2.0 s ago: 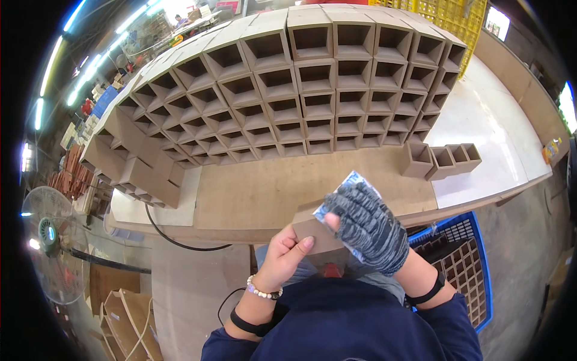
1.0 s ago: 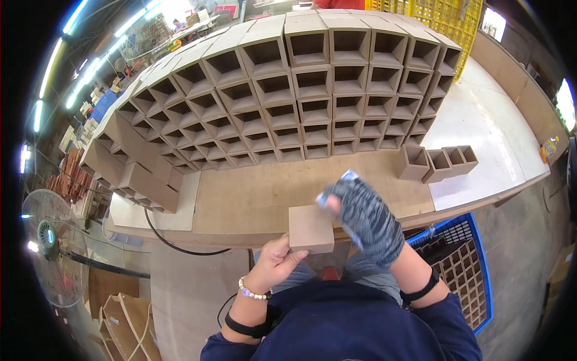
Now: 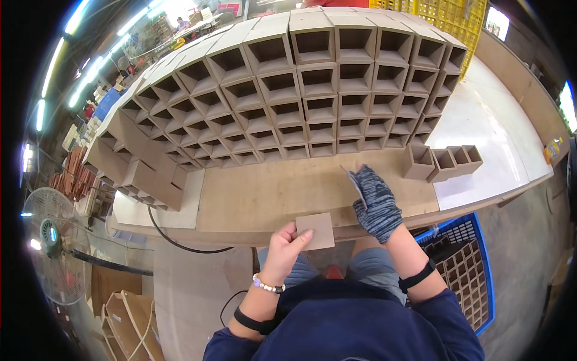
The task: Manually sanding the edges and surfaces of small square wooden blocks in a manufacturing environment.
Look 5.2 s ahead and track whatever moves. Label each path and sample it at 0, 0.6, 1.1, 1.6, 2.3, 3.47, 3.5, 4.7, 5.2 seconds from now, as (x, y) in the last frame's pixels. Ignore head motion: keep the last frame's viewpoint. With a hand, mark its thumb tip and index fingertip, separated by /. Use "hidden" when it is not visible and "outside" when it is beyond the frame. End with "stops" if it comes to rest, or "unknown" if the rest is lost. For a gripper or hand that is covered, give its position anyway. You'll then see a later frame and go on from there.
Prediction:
small square wooden box: (316, 231) (316, 233) (314, 235) (316, 230) (296, 218) (380, 160) (383, 159) (408, 169) (408, 169)
sandpaper sheet with blue-and-white backing: (355, 185) (354, 202) (356, 203) (362, 195) (334, 210) (425, 212) (429, 211) (431, 216) (387, 214)
left hand: (308, 232)/(311, 223) (301, 249)/(304, 229) (303, 254)/(306, 235) (310, 247)/(312, 229) (316, 243)/(316, 232) (379, 170)/(381, 172) (382, 170)/(383, 171) (359, 148)/(353, 121) (143, 180)/(137, 186)
right hand: (358, 199)/(353, 167) (350, 206)/(340, 186) (353, 206)/(343, 185) (372, 206)/(354, 180) (324, 228)/(310, 205) (427, 224)/(428, 195) (430, 224)/(431, 195) (431, 224)/(432, 202) (405, 205)/(394, 195)

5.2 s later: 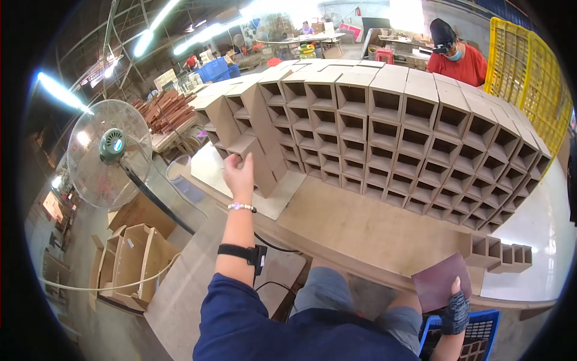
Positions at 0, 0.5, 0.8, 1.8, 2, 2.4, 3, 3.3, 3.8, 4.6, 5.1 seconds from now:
small square wooden box: (243, 150) (320, 193) (390, 252) (393, 261) (385, 256) (395, 259) (395, 267) (385, 251) (391, 257) (388, 259) (396, 263)
sandpaper sheet with blue-and-white backing: (441, 282) (446, 279) (423, 260) (427, 256) (414, 261) (429, 256) (429, 258) (408, 267) (425, 257) (417, 263) (446, 251)
left hand: (247, 154)/(237, 156) (328, 206)/(321, 211) (389, 267)/(388, 260) (391, 283)/(386, 281) (394, 280)/(387, 280) (392, 274)/(397, 264) (387, 277)/(397, 262) (385, 278)/(390, 271) (388, 277)/(388, 274) (390, 281)/(393, 274) (387, 268)/(393, 261)
right hand: (459, 279)/(453, 268) (453, 288)/(456, 265) (419, 265)/(423, 241) (416, 258)/(421, 244) (404, 263)/(408, 247) (420, 255)/(423, 241) (416, 262)/(415, 246) (394, 275)/(394, 253) (407, 261)/(411, 241) (409, 265)/(409, 247) (435, 267)/(457, 237)

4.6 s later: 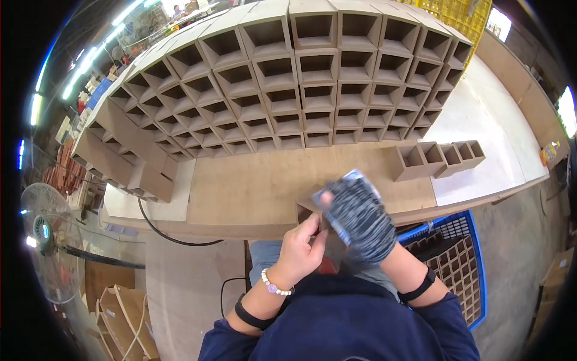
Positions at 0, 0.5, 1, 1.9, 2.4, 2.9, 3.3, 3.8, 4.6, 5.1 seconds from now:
small square wooden box: (311, 209) (320, 211) (318, 211) (311, 215) (321, 212) (322, 218) (328, 231) (328, 236) (326, 233) (318, 207)
sandpaper sheet with blue-and-white backing: (345, 202) (374, 177) (357, 202) (342, 215) (364, 190) (366, 195) (367, 189) (368, 191) (367, 188) (350, 196)
left hand: (324, 232)/(323, 224) (311, 222)/(315, 211) (328, 236)/(325, 214) (330, 244)/(328, 227) (325, 240)/(322, 223) (309, 228)/(315, 212) (307, 230)/(318, 217) (305, 231)/(317, 220) (307, 233)/(315, 217) (318, 229)/(316, 217)
right hand: (337, 208)/(327, 188) (370, 197)/(380, 157) (342, 210)/(337, 189) (333, 225)/(325, 204) (351, 193)/(348, 172) (356, 207)/(348, 188) (348, 210)/(334, 194) (352, 212)/(341, 195) (360, 196)/(350, 177) (338, 205)/(331, 185)

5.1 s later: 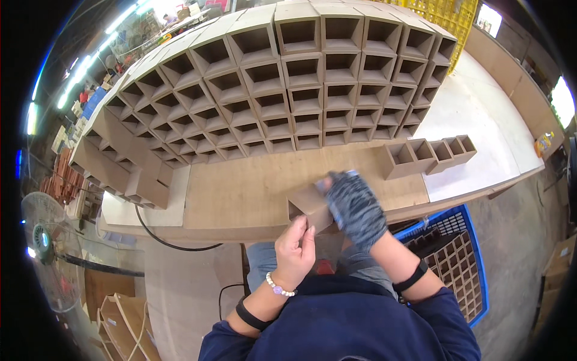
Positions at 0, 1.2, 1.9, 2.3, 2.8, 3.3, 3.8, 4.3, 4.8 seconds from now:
small square wooden box: (310, 208) (312, 209) (311, 210) (306, 211) (304, 212) (299, 213) (304, 226) (306, 230) (310, 228)
sandpaper sheet with blue-and-white backing: (341, 195) (345, 191) (346, 203) (339, 212) (338, 208) (351, 206) (343, 214) (342, 213) (343, 206)
left hand: (311, 229)/(308, 217) (318, 231)/(317, 219) (327, 234)/(323, 227) (325, 234)/(322, 227) (321, 234)/(315, 232) (287, 218)/(294, 209) (291, 228)/(303, 217) (293, 231)/(306, 218) (294, 237)/(302, 220)
right hand: (329, 205)/(322, 186) (334, 199)/(328, 180) (330, 209)/(324, 186) (323, 221)/(317, 196) (329, 211)/(320, 190) (339, 227)/(323, 209) (337, 235)/(319, 219) (335, 230)/(318, 214) (337, 212)/(325, 193)

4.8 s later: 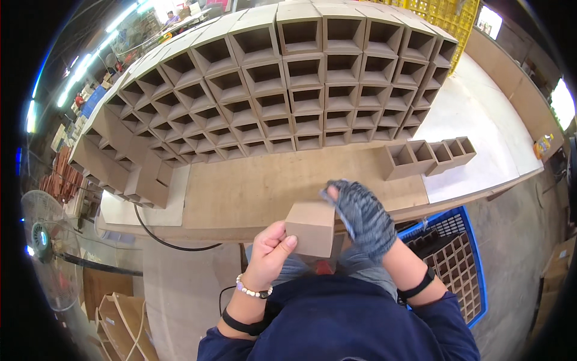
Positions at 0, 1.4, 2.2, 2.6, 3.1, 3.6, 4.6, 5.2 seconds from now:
small square wooden box: (310, 228) (302, 211) (302, 207) (311, 211) (300, 210) (299, 213) (302, 208) (307, 210)
sandpaper sheet with blue-and-white backing: (343, 207) (339, 198) (357, 178) (352, 190) (332, 206) (328, 210) (341, 196) (346, 188)
left hand: (294, 237)/(302, 220) (309, 228)/(310, 219) (308, 223)/(307, 209) (321, 234)/(315, 217) (318, 235)/(314, 225) (317, 237)/(314, 226) (311, 232)/(309, 218) (316, 235)/(313, 226)
right hand: (336, 213)/(325, 194) (325, 210)/(317, 187) (355, 197)/(357, 160) (337, 196)/(334, 175) (323, 214)/(314, 192) (320, 218)/(311, 196) (335, 206)/(324, 180) (332, 194)/(326, 174)

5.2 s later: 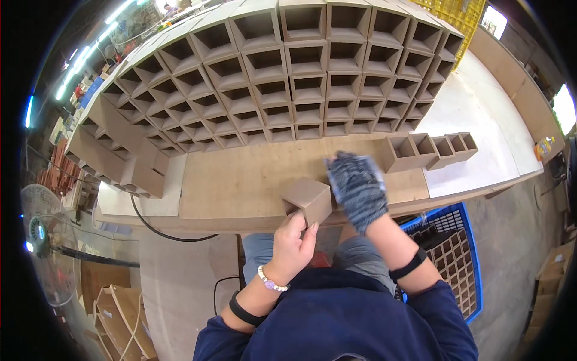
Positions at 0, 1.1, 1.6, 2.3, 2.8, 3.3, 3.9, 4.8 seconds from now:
small square wooden box: (307, 201) (309, 216) (308, 225) (313, 228) (318, 230) (296, 207) (303, 207) (322, 165)
sandpaper sheet with blue-and-white backing: (347, 180) (349, 184) (347, 202) (367, 177) (358, 183) (337, 207) (351, 188) (380, 203)
left hand: (316, 227)/(313, 217) (290, 220)/(304, 213) (287, 224)/(307, 217) (301, 232)/(310, 220) (311, 234)/(317, 220) (310, 231)/(306, 226) (302, 233)/(302, 227) (322, 182)/(326, 173)
right hand: (333, 185)/(328, 165) (336, 210)/(318, 192) (338, 227)/(319, 208) (358, 185)/(347, 162) (337, 206)/(324, 191) (326, 221)/(312, 197) (344, 192)/(339, 170) (382, 209)/(375, 185)

